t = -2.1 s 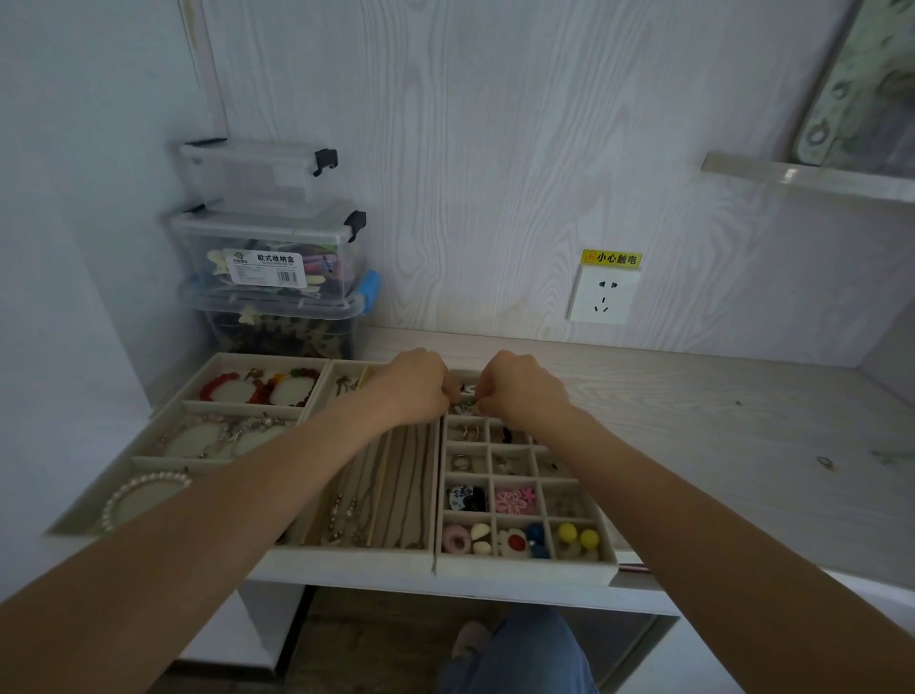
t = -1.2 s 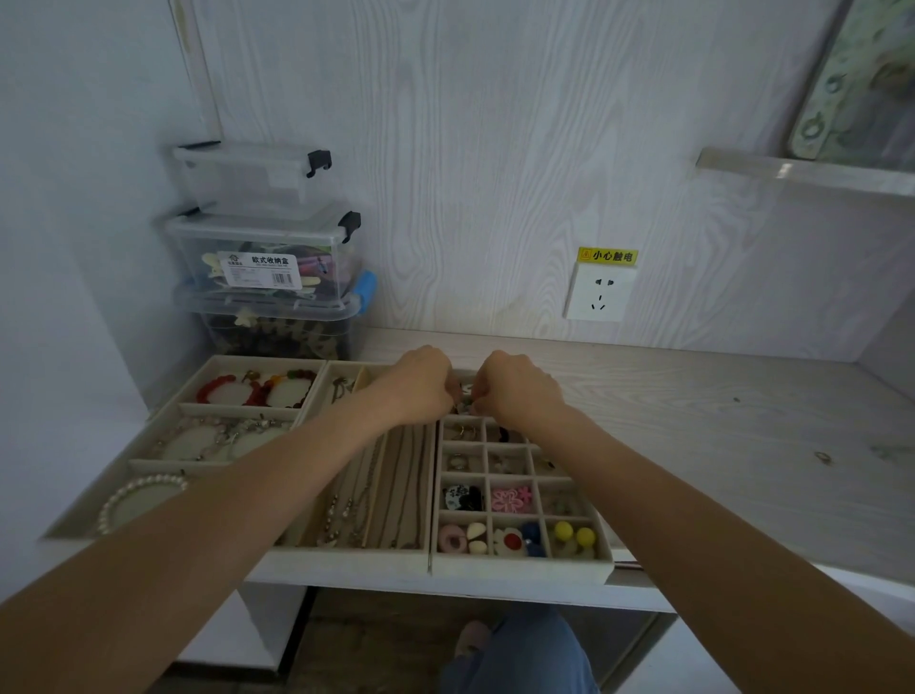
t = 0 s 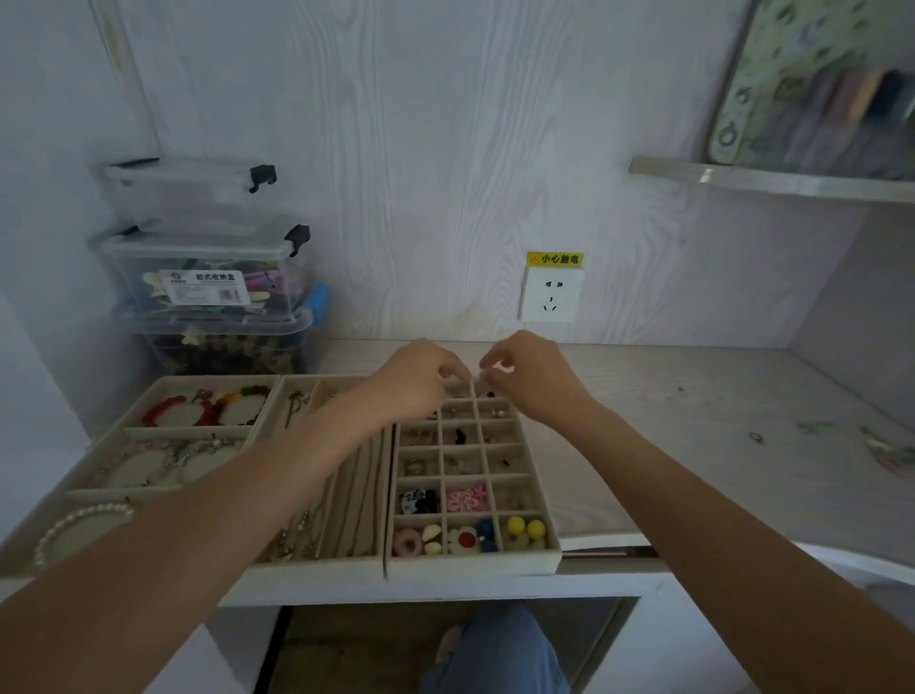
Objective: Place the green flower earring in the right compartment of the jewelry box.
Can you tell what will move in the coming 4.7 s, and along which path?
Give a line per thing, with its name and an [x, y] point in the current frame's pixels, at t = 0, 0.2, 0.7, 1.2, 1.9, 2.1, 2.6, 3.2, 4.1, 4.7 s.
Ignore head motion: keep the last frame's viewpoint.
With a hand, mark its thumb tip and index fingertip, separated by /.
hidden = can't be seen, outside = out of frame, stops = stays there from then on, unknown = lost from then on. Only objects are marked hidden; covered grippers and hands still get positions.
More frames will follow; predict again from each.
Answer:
small metal hoop earring: [756, 436] [756, 436] [756, 436] [697, 402] [592, 342] [548, 368] [498, 408] [496, 416] [491, 415] [498, 428]
left hand: [432, 388]/[472, 373] [528, 371]/[554, 356] [722, 425]/[743, 410] [755, 429]/[753, 427] [628, 365]/[614, 367] [551, 366]/[555, 369] [501, 402]/[497, 400] [495, 411]/[491, 408] [482, 420]/[494, 415] [495, 427]/[500, 423]
right hand: [483, 364]/[480, 360] [578, 361]/[569, 351] [808, 441]/[789, 396] [802, 441]/[785, 422] [619, 376]/[608, 371] [556, 370]/[550, 373] [499, 407]/[504, 413] [494, 411]/[491, 410] [496, 433]/[493, 412] [492, 425]/[499, 405]

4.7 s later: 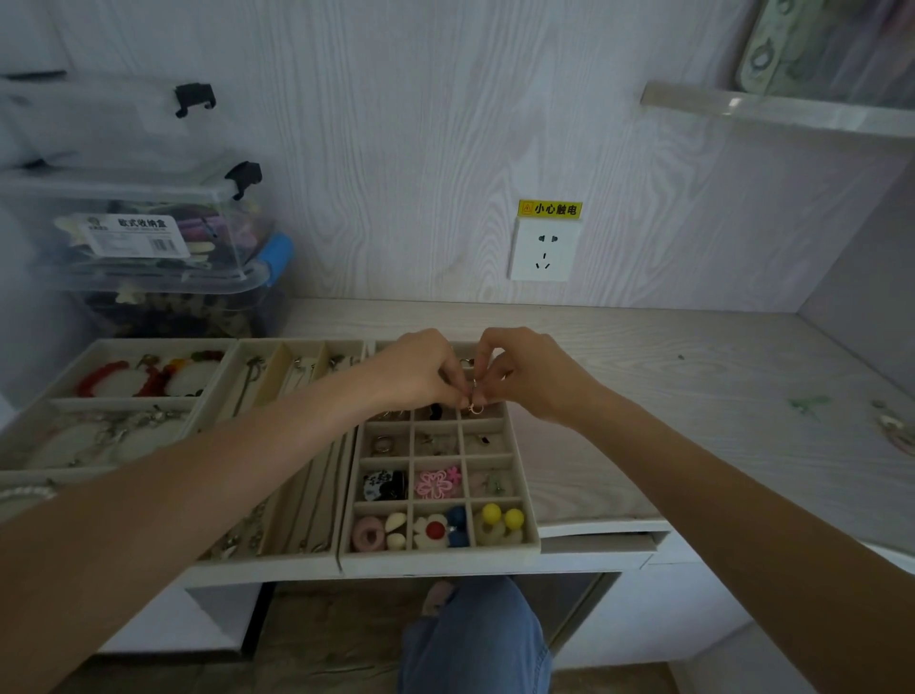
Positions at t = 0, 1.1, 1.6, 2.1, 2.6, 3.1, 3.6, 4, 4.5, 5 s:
small metal hoop earring: [476, 402] [469, 395] [461, 375] [453, 364] stops
left hand: [474, 401]/[480, 395] [459, 398]/[462, 395] [453, 390]/[457, 378] [443, 384]/[451, 380] [443, 387]/[449, 391] [449, 378]/[465, 366] [445, 377]/[464, 371] [449, 379]/[464, 373] [451, 381]/[464, 384] [449, 384]/[462, 389]
right hand: [470, 398]/[478, 377] [476, 411]/[469, 396] [471, 393]/[471, 386] [488, 394]/[477, 392] [480, 393]/[467, 392] [480, 392]/[468, 393] [473, 396]/[462, 397] [476, 396]/[467, 396] [477, 399]/[468, 391] [472, 385]/[464, 382]

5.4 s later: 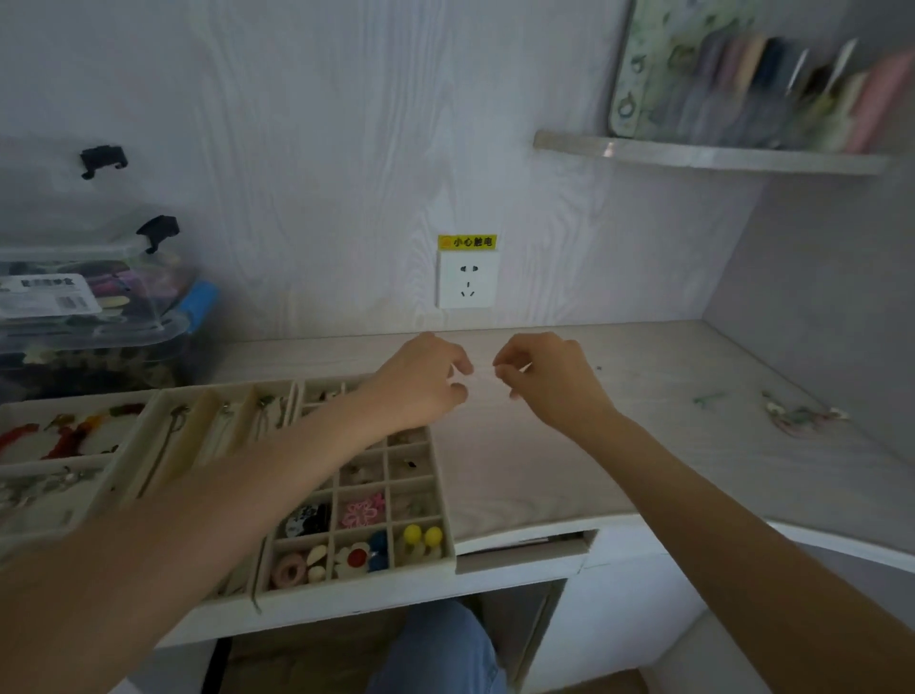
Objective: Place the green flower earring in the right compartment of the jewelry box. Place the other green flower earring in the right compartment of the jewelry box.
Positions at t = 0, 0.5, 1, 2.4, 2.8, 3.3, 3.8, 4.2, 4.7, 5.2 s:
green flower earring with pink hoop: [815, 418] [815, 418] [746, 415] [783, 428] [789, 428] [797, 427] [804, 409] [743, 393] [708, 391] [644, 385]
green flower earring with pink hoop: [781, 415] hidden hidden [761, 435] [747, 396] [746, 395] [709, 382] [744, 401] [716, 376] [606, 377]
left hand: [465, 383]/[477, 360] [729, 444]/[708, 377] [761, 467]/[729, 395] [758, 407]/[744, 407] [739, 378]/[741, 383] [738, 378]/[739, 379] [693, 357]/[705, 369] [755, 398]/[743, 405] [727, 361]/[722, 389] [609, 343]/[615, 376]
right hand: [499, 365]/[491, 368] [766, 425]/[777, 390] [783, 415]/[784, 401] [826, 424]/[809, 399] [828, 416]/[809, 406] [831, 406]/[837, 410] [840, 384]/[849, 397] [780, 373]/[779, 382] [738, 376]/[740, 381] [667, 361]/[671, 365]

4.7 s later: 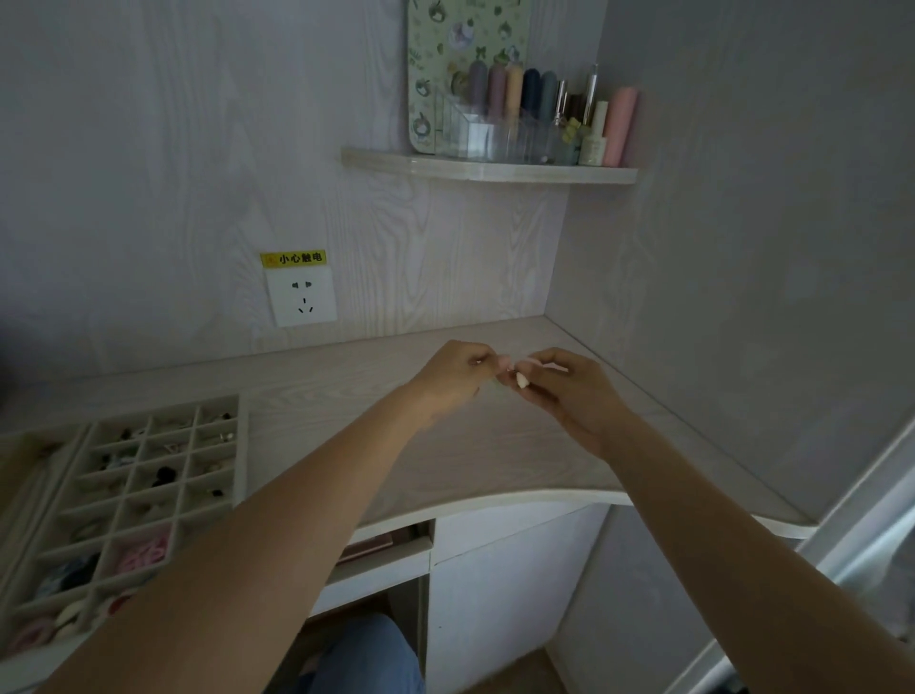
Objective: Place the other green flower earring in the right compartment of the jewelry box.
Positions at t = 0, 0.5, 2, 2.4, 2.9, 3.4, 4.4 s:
green flower earring with pink hoop: [523, 379] [455, 385] [191, 427] [197, 432] [210, 434] [195, 418] [226, 453]
green flower earring with pink hoop: [500, 366] [389, 379] hidden hidden hidden hidden hidden
left hand: [508, 352]/[510, 377] [395, 347]/[397, 377] [186, 421]/[182, 421] [190, 419]/[188, 420] [197, 415]/[195, 416] [183, 401]/[182, 402] [223, 442]/[223, 439]
right hand: [519, 364]/[519, 368] [450, 358]/[451, 361] [190, 422]/[194, 408] [196, 429]/[188, 422] [198, 425]/[200, 429] [186, 408]/[182, 410] [216, 444]/[215, 444]

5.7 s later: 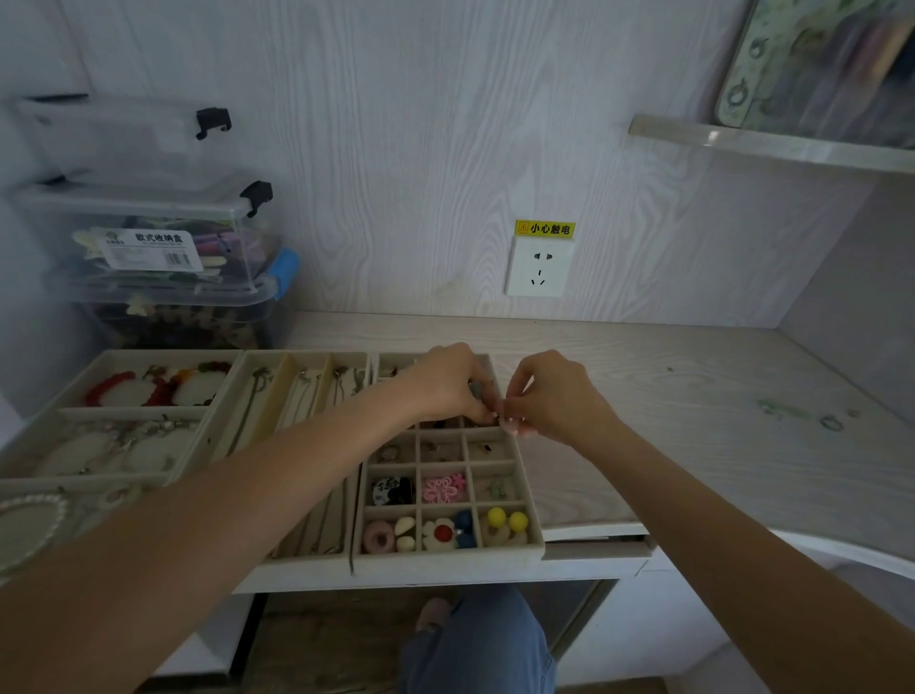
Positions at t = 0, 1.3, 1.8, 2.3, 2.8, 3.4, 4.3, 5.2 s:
green flower earring with pink hoop: [506, 418] [487, 404] [486, 405] [481, 404] [477, 407] [481, 407] [486, 405] [487, 415]
left hand: [501, 419]/[504, 403] [487, 412]/[479, 400] [490, 406]/[481, 399] [474, 405]/[460, 397] [470, 408]/[458, 395] [479, 406]/[467, 400] [486, 371]/[479, 393] [484, 376]/[506, 380]
right hand: [503, 406]/[512, 415] [505, 396]/[504, 390] [502, 396]/[497, 391] [494, 403]/[498, 391] [477, 405]/[495, 397] [501, 400]/[505, 397] [504, 390]/[499, 389] [485, 380]/[488, 366]

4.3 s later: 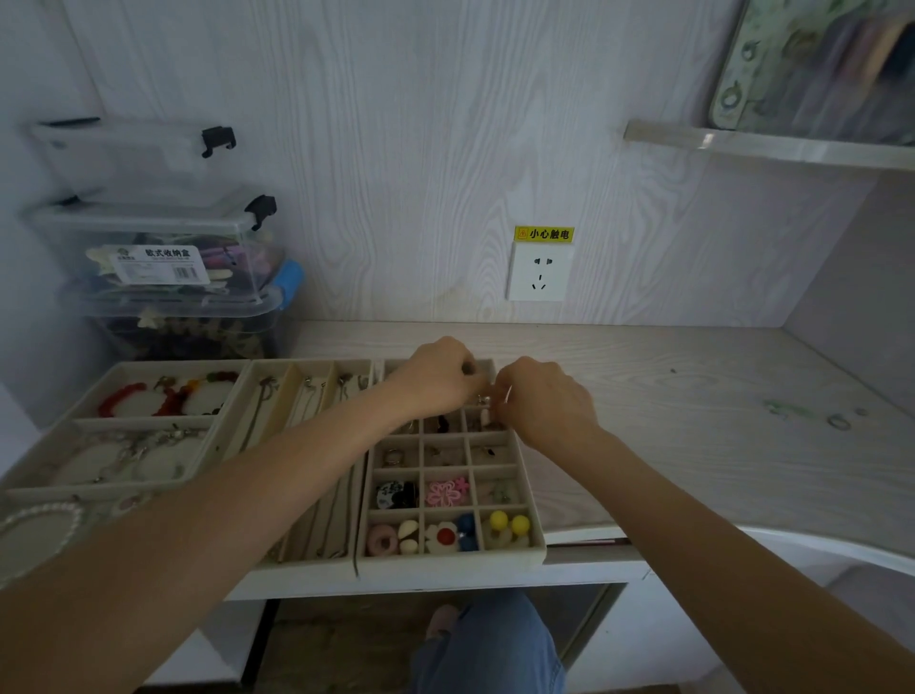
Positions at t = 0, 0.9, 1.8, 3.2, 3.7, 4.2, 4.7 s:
green flower earring with pink hoop: hidden [481, 381] [521, 391] [530, 383] [505, 392] [497, 411] [497, 417]
left hand: [487, 375]/[480, 397] [484, 380]/[506, 383] [492, 358]/[507, 320] [522, 379]/[503, 373] [503, 381]/[500, 383] [495, 411]/[498, 399] [499, 407]/[498, 400]
right hand: [505, 394]/[500, 393] [485, 385]/[487, 371] [486, 351]/[488, 386] [510, 377]/[504, 381] [502, 387]/[509, 402] [502, 411]/[515, 411] [496, 419]/[515, 417]

